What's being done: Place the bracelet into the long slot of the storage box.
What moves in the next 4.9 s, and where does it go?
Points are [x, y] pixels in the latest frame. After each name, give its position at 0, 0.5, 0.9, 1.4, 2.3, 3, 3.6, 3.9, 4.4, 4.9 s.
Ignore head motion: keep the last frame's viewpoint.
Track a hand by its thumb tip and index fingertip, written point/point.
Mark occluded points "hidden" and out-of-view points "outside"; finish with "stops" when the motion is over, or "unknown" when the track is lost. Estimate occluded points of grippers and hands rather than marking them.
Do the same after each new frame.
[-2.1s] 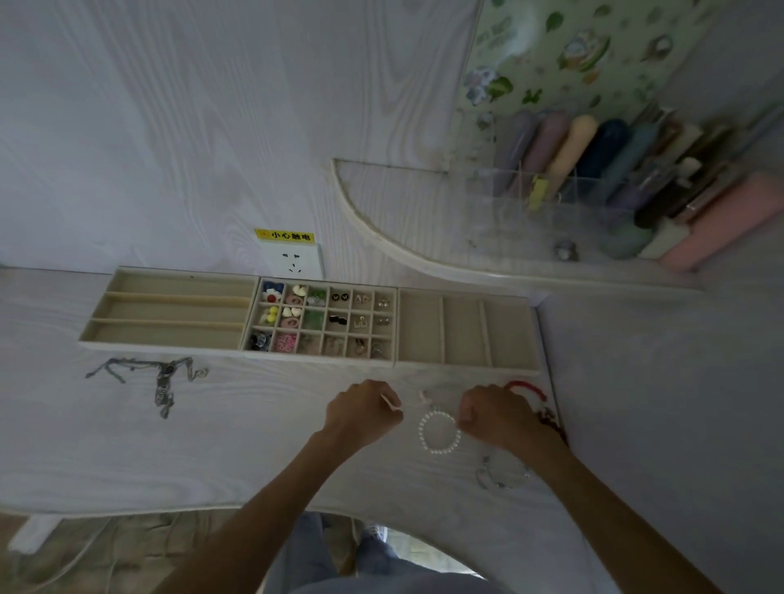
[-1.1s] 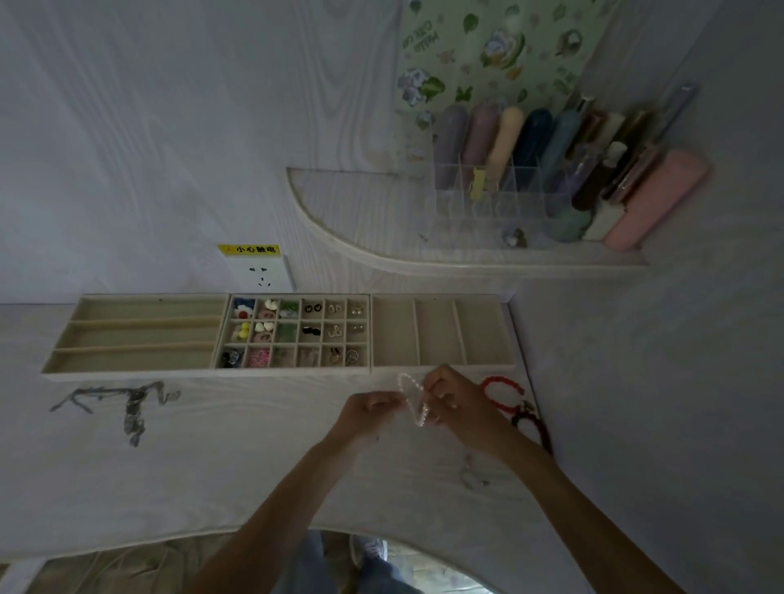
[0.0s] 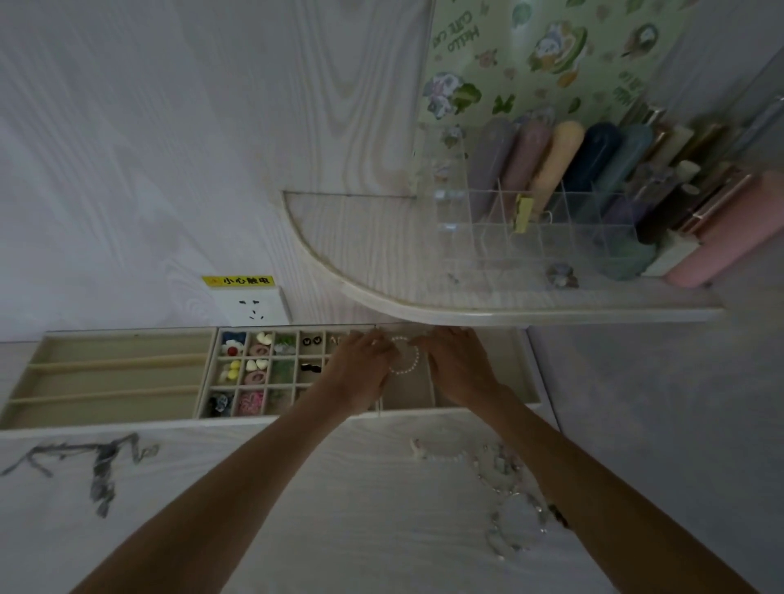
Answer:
pale translucent bracelet with charm: [439, 446] [439, 446] [439, 446] [439, 446] [412, 387] stops
left hand: [372, 391]/[384, 370] [386, 377]/[383, 373] [387, 373]/[400, 351] [403, 470]/[439, 444] [391, 363]/[398, 366] [373, 417]/[394, 400] [391, 428]/[381, 422] [388, 425]/[385, 416] [390, 386]/[388, 379] [386, 389]/[398, 363]
right hand: [434, 365]/[413, 351] [439, 359]/[412, 330] [450, 374]/[417, 341] [462, 472]/[448, 461] [433, 380]/[428, 379] [455, 389]/[427, 375] [445, 380]/[411, 359] [462, 419]/[423, 398] [453, 377]/[419, 356] [449, 366]/[418, 339]

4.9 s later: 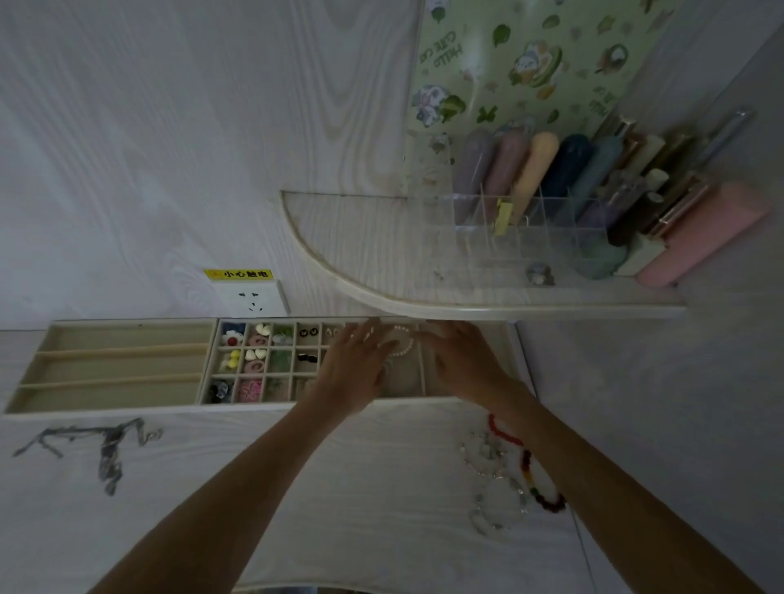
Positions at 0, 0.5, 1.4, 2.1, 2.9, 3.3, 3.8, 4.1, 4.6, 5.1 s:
clear crystal bead bracelet: [484, 453] [496, 459] [462, 371] [442, 342] stops
left hand: [379, 379]/[391, 354] [447, 486]/[463, 472] [440, 375]/[440, 356] [426, 330]/[420, 328] [424, 367]/[419, 363] [421, 368]/[417, 357] [420, 372]/[417, 360] [410, 373]/[415, 353] [474, 481]/[460, 468] [471, 467]/[470, 459]
right hand: [439, 358]/[410, 332] [492, 456]/[492, 462] [484, 362]/[484, 362] [457, 335]/[458, 335] [470, 347]/[449, 325] [474, 358]/[449, 328] [474, 361]/[450, 334] [489, 358]/[463, 337] [511, 472]/[504, 459] [506, 481]/[506, 478]

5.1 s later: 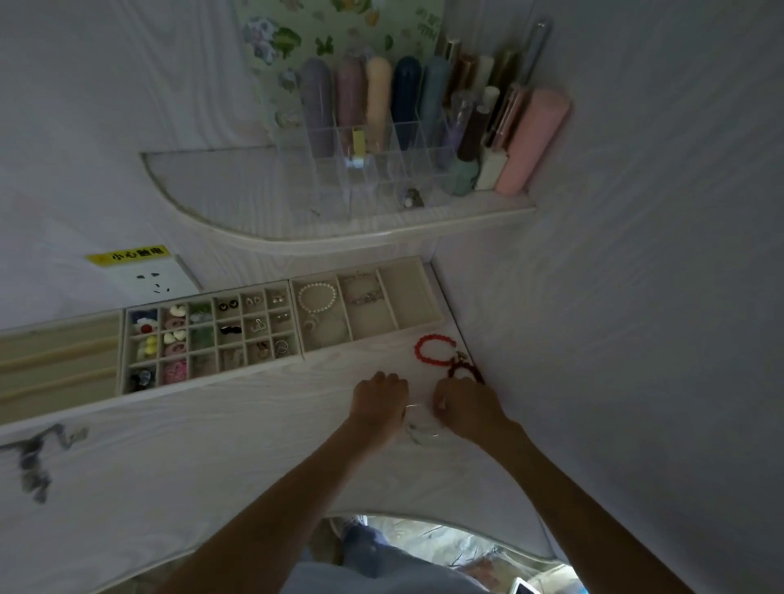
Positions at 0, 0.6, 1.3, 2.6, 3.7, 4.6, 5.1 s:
thin silver bangle: [421, 420] [384, 303] [372, 312] stops
red bracelet: [436, 350] [436, 350] [436, 350] [436, 350] [436, 349] [418, 317] [403, 282]
left hand: [402, 392]/[402, 387] [364, 299]/[372, 296] [355, 307]/[360, 304] [344, 332]/[345, 340] [381, 336]/[401, 337] [410, 323]/[408, 317] [390, 281]/[390, 283]
right hand: [435, 397]/[436, 395] [400, 293]/[403, 293] [383, 307]/[380, 306] [400, 307]/[378, 302] [430, 330]/[423, 323] [428, 299]/[426, 302] [426, 277]/[418, 271]

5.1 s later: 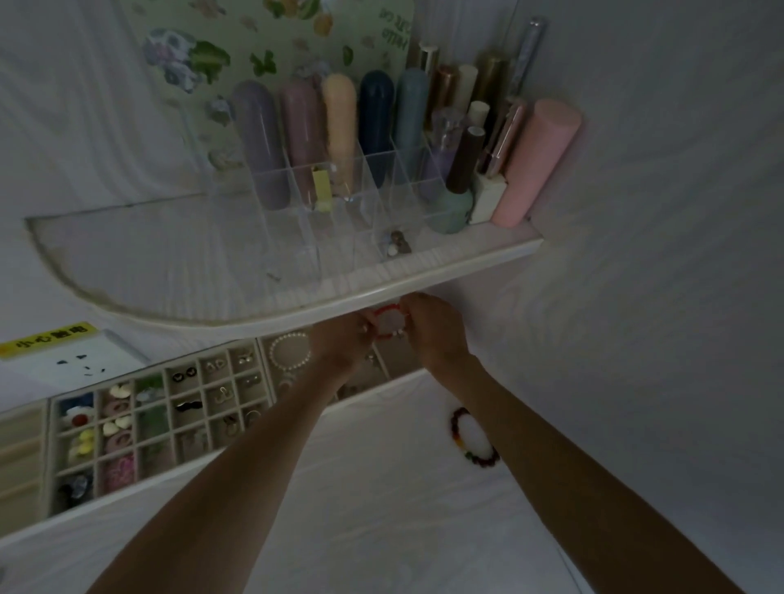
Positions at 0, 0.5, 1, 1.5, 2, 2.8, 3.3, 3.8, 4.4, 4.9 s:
dark bead bracelet: [475, 436] [475, 436] [475, 436] [475, 436] [475, 436] [475, 436] [475, 436] [456, 463] [408, 342] [405, 355]
left hand: [373, 322]/[373, 323] [375, 344]/[380, 338] [345, 368]/[360, 335] [363, 366]/[361, 350] [368, 372]/[380, 340] [373, 357]/[368, 348] [403, 404]/[414, 398] [448, 468]/[429, 432] [391, 336]/[387, 326] [385, 348]/[388, 341]
right hand: [414, 314]/[404, 308] [404, 337]/[396, 312] [389, 329]/[396, 300] [411, 340]/[401, 319] [413, 341]/[405, 319] [409, 344]/[400, 327] [452, 379]/[442, 364] [446, 440]/[451, 441] [422, 327]/[417, 324] [426, 333]/[419, 330]

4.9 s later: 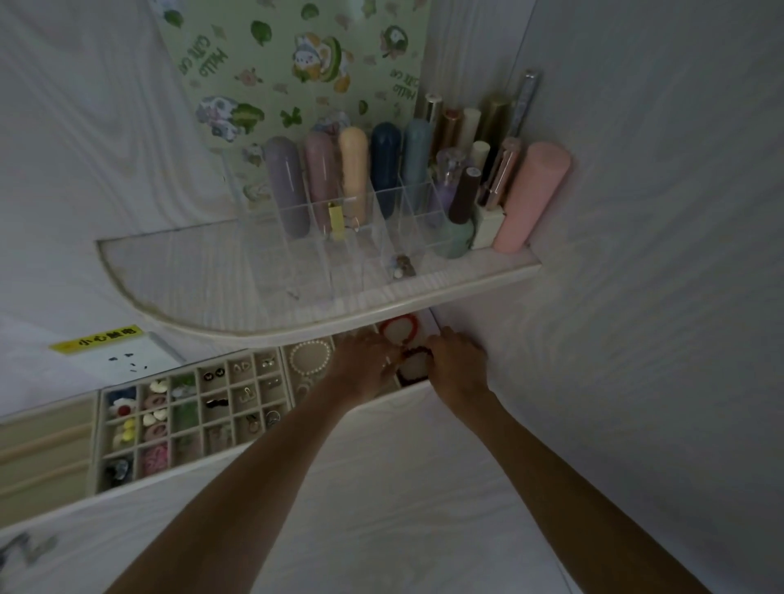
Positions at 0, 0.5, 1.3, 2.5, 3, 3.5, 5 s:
left hand: [397, 359]/[400, 352] [406, 380]/[407, 371] [396, 381]/[398, 363] [157, 485]/[174, 484] outside outside outside
right hand: [437, 347]/[430, 343] [430, 361]/[424, 350] [441, 396]/[430, 355] [282, 422]/[273, 424] [35, 563]/[16, 549] [8, 556]/[22, 549] outside

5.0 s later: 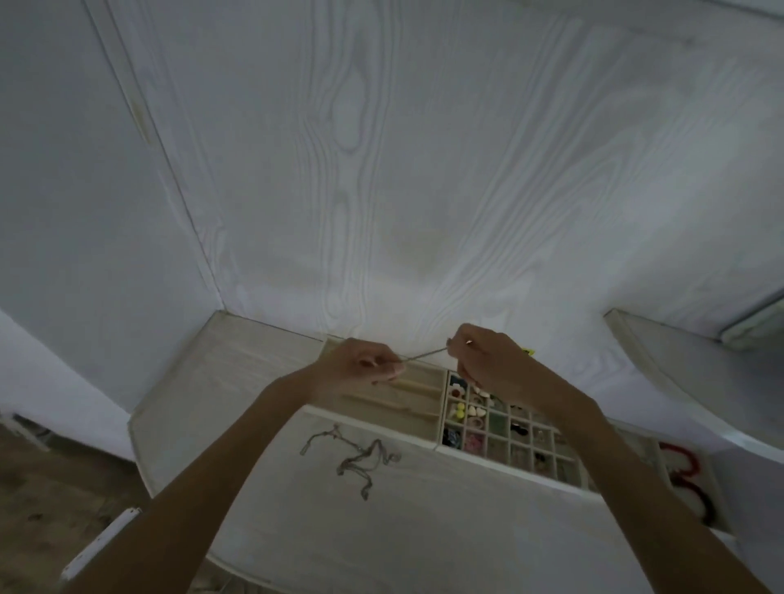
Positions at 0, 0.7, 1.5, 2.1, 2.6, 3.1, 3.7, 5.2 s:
silver chain necklace with pendant: [425, 355] [429, 342] [417, 360] [385, 370] [382, 367] [379, 367] [380, 368] [345, 359]
left hand: [399, 370]/[402, 374] [388, 348]/[390, 344] [371, 353]/[370, 349] [336, 345]/[339, 343] [332, 342]/[332, 342] [317, 371]/[339, 351] [321, 365]/[333, 347] [318, 359]/[332, 342]
right hand: [445, 342]/[458, 363] [476, 344]/[476, 337] [476, 367]/[476, 362] [434, 372]/[431, 373] [440, 368]/[440, 378] [455, 390]/[427, 368] [451, 396]/[433, 372] [367, 362]/[354, 353]

